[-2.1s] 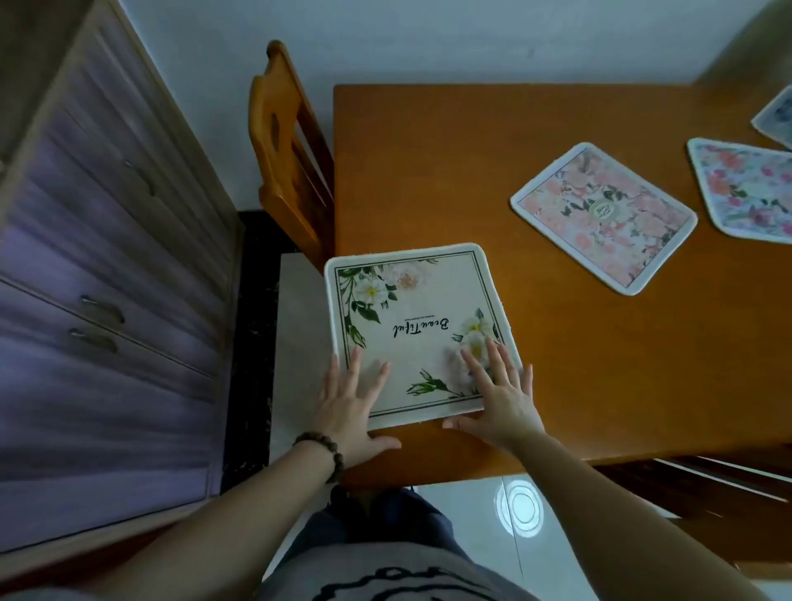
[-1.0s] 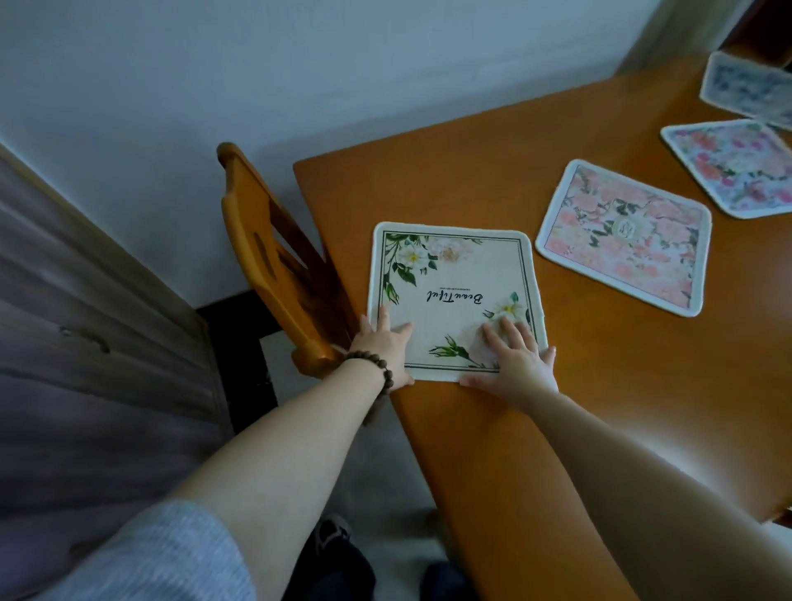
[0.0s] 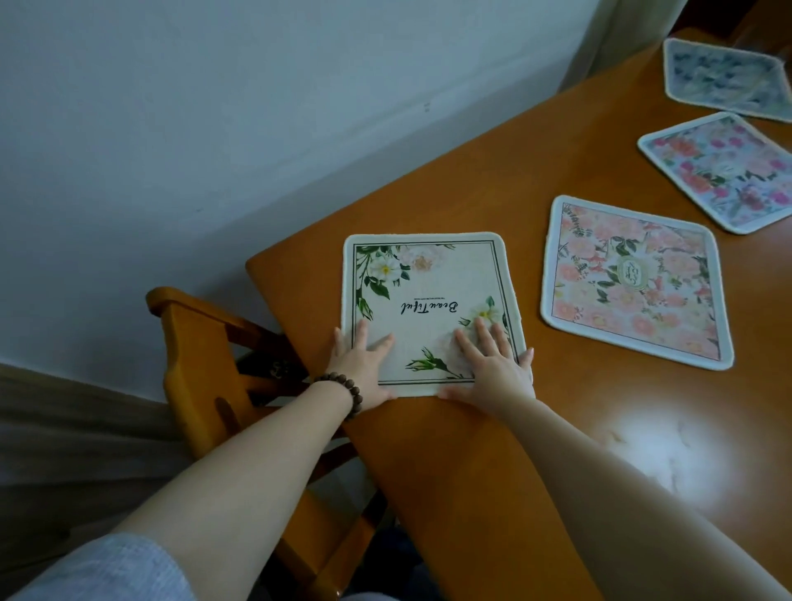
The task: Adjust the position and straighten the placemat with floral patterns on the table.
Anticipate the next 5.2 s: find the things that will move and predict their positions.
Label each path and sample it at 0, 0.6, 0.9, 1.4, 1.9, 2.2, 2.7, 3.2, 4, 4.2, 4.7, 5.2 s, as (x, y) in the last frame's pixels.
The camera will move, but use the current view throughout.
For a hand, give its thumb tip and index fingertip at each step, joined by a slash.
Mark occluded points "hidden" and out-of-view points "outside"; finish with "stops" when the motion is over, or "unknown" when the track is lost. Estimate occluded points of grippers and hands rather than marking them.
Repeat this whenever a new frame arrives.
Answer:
white floral placemat with "Beautiful" text: (429, 310) (427, 311) (428, 315) (424, 308) (438, 342) (437, 339) (440, 344) (423, 341) (405, 324) (407, 329) (406, 335) (401, 334)
left hand: (396, 390)/(392, 332) (383, 312)/(387, 259) (405, 285)/(408, 238) (370, 305)/(373, 259) (337, 385)/(370, 345) (367, 328)/(395, 278) (392, 314)/(407, 265) (319, 361)/(350, 301) (297, 358)/(337, 287) (300, 364)/(340, 295) (303, 360)/(337, 301) (318, 353)/(338, 292)
right hand: (437, 389)/(458, 323) (408, 359)/(472, 348) (407, 344)/(470, 348) (423, 328)/(471, 305) (445, 313)/(466, 285) (431, 339)/(476, 312) (407, 394)/(470, 382) (429, 388)/(479, 350) (340, 411)/(423, 379) (342, 419)/(420, 388) (344, 424)/(413, 392) (345, 407)/(421, 394)

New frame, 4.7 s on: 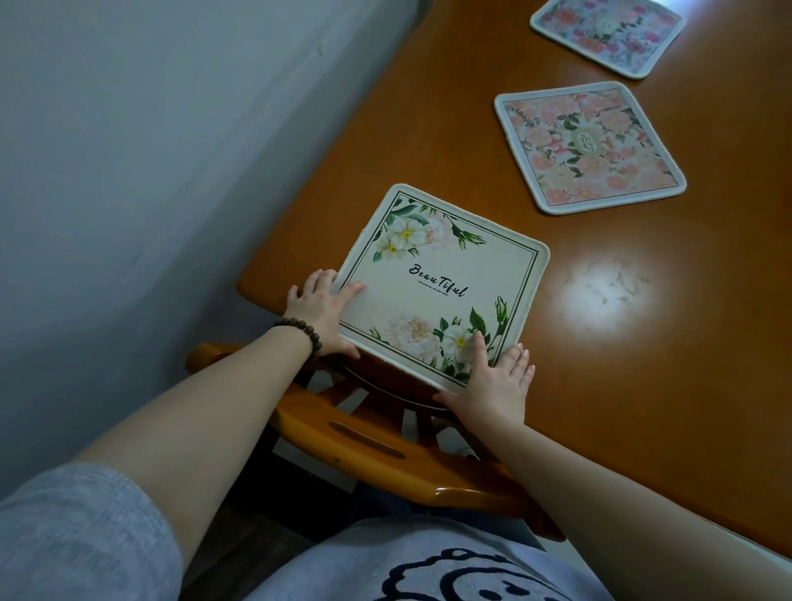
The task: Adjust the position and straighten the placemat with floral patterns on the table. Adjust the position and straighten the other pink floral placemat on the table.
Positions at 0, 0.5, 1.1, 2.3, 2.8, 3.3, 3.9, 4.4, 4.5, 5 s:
left hand: (361, 353)/(360, 281) (376, 337)/(358, 272) (553, 328)/(538, 274) outside outside outside outside/(744, 196) (762, 169)/(722, 171) (750, 164)/(710, 166) (645, 154)/(594, 165)
right hand: (435, 386)/(482, 325) (436, 369)/(490, 324) (592, 365)/(630, 332) outside outside outside outside/(787, 126) (756, 120)/(724, 108) (743, 116)/(710, 105) (637, 112)/(611, 93)

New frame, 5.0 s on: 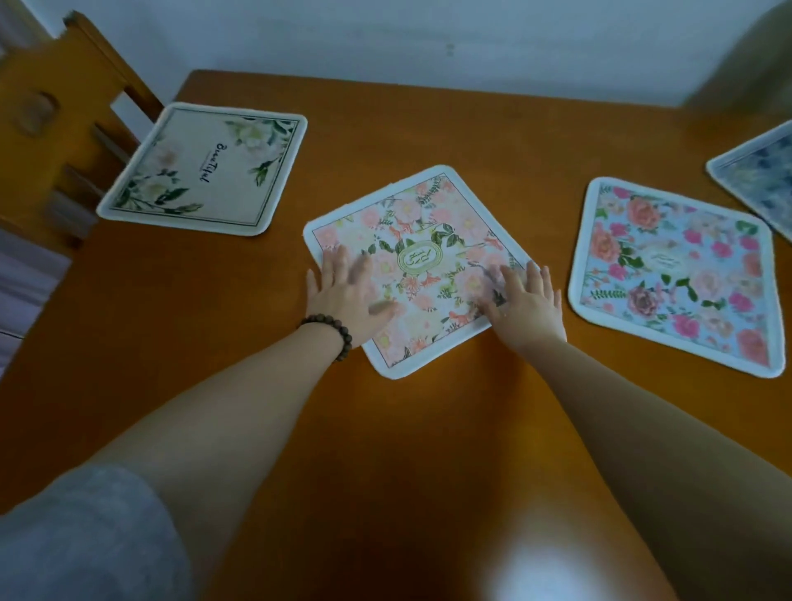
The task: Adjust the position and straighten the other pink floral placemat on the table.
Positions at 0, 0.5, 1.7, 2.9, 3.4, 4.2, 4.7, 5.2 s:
pale pink floral placemat: (420, 258) (420, 258) (394, 413) (407, 406) (401, 405) (401, 391) (384, 414) (382, 425)
left hand: (400, 300)/(366, 251) (393, 249)/(361, 213) (347, 432)/(300, 377) (293, 456)/(304, 411) (329, 482)/(295, 426) (338, 458)/(312, 402) (306, 453)/(294, 403) outside/(290, 470)
right hand: (483, 294)/(505, 265) (475, 269)/(502, 242) (466, 445)/(498, 403) (395, 535)/(448, 500) (458, 460)/(491, 413) (479, 430)/(516, 391) (421, 529)/(490, 488) (409, 547)/(480, 474)

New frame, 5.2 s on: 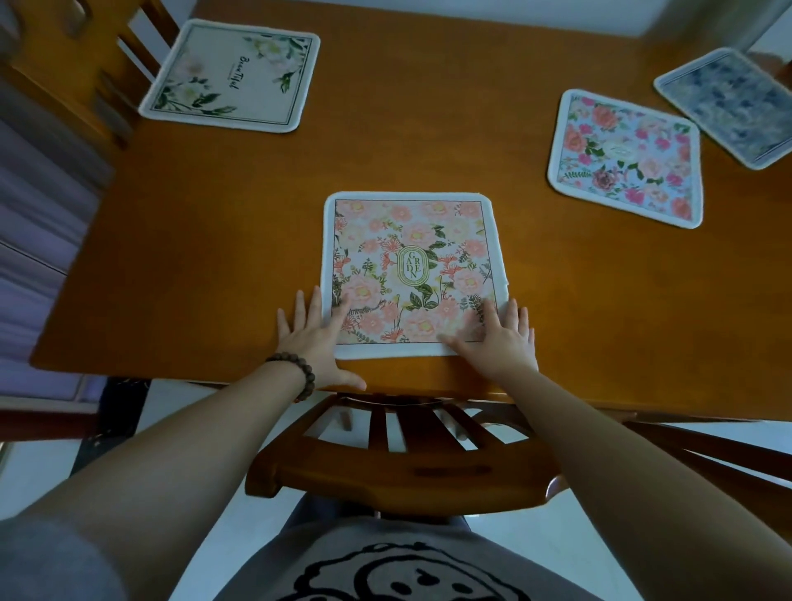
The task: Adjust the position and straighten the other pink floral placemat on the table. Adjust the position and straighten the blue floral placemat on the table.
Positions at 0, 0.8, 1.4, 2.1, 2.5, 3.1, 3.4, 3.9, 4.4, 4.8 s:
pale pink floral placemat: (412, 265) (413, 292) stops
left hand: (370, 386)/(347, 291) (349, 396)/(347, 321) (353, 396)/(338, 304) (394, 334)/(375, 277) (528, 336)/(520, 272) (687, 367)/(663, 297) (739, 388)/(703, 321) (741, 352)/(706, 294) (664, 245)/(631, 200) (616, 198)/(586, 162)
right hand: (441, 334)/(488, 294) (456, 393)/(486, 327) (444, 401)/(478, 319) (481, 349)/(530, 308) (626, 375)/(689, 342) (783, 419)/outside outside outside (737, 265)/(749, 238) (685, 203)/(706, 177)

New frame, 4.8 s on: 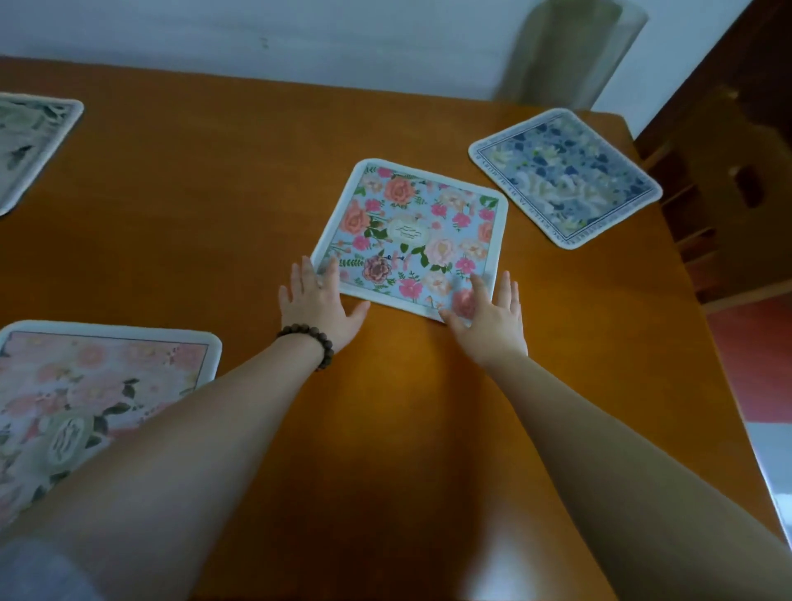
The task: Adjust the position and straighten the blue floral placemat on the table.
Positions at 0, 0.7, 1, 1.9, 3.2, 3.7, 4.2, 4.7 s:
light blue placemat with pink roses: (411, 232) (410, 247) (412, 293) (409, 421) (406, 354) (434, 389) (441, 397) (433, 455)
left hand: (366, 298)/(332, 254) (375, 296)/(342, 259) (373, 357)/(341, 311) (374, 543)/(332, 493) (363, 362)/(339, 306) (365, 450)/(341, 397) (394, 473)/(356, 404) (389, 595)/(344, 481)
right hand: (443, 304)/(477, 270) (431, 311)/(463, 280) (435, 381)/(471, 336) (465, 540)/(493, 462) (486, 420)/(504, 373) (485, 454)/(519, 408) (472, 484)/(517, 423) (478, 575)/(514, 478)

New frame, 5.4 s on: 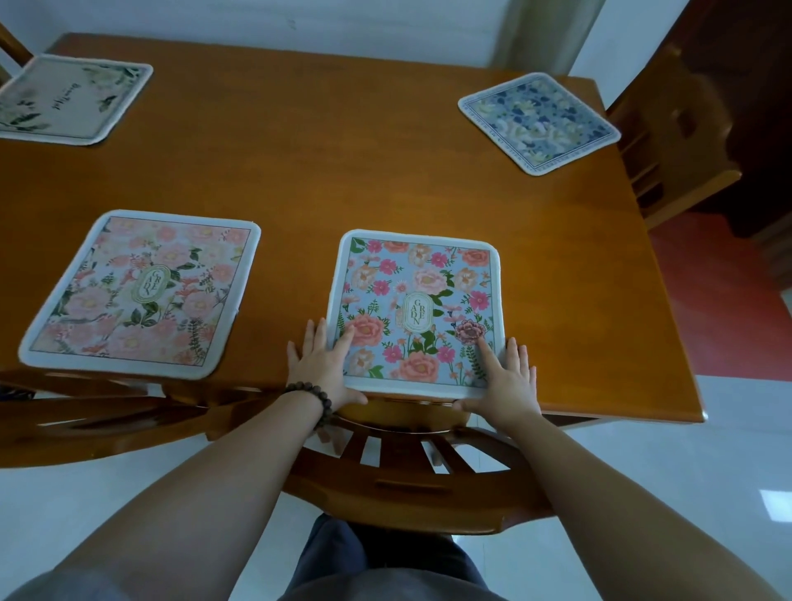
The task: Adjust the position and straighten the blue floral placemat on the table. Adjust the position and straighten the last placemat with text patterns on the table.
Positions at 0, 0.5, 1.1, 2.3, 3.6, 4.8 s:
left hand: (370, 397)/(350, 320) (377, 396)/(354, 324) (391, 382)/(365, 325) (684, 351)/(669, 299) (674, 145)/(626, 136) (552, 132)/(516, 138)
right hand: (450, 399)/(483, 332) (454, 399)/(486, 336) (463, 380)/(502, 331) (769, 382)/outside (737, 107)/(730, 87) (570, 103)/(554, 89)

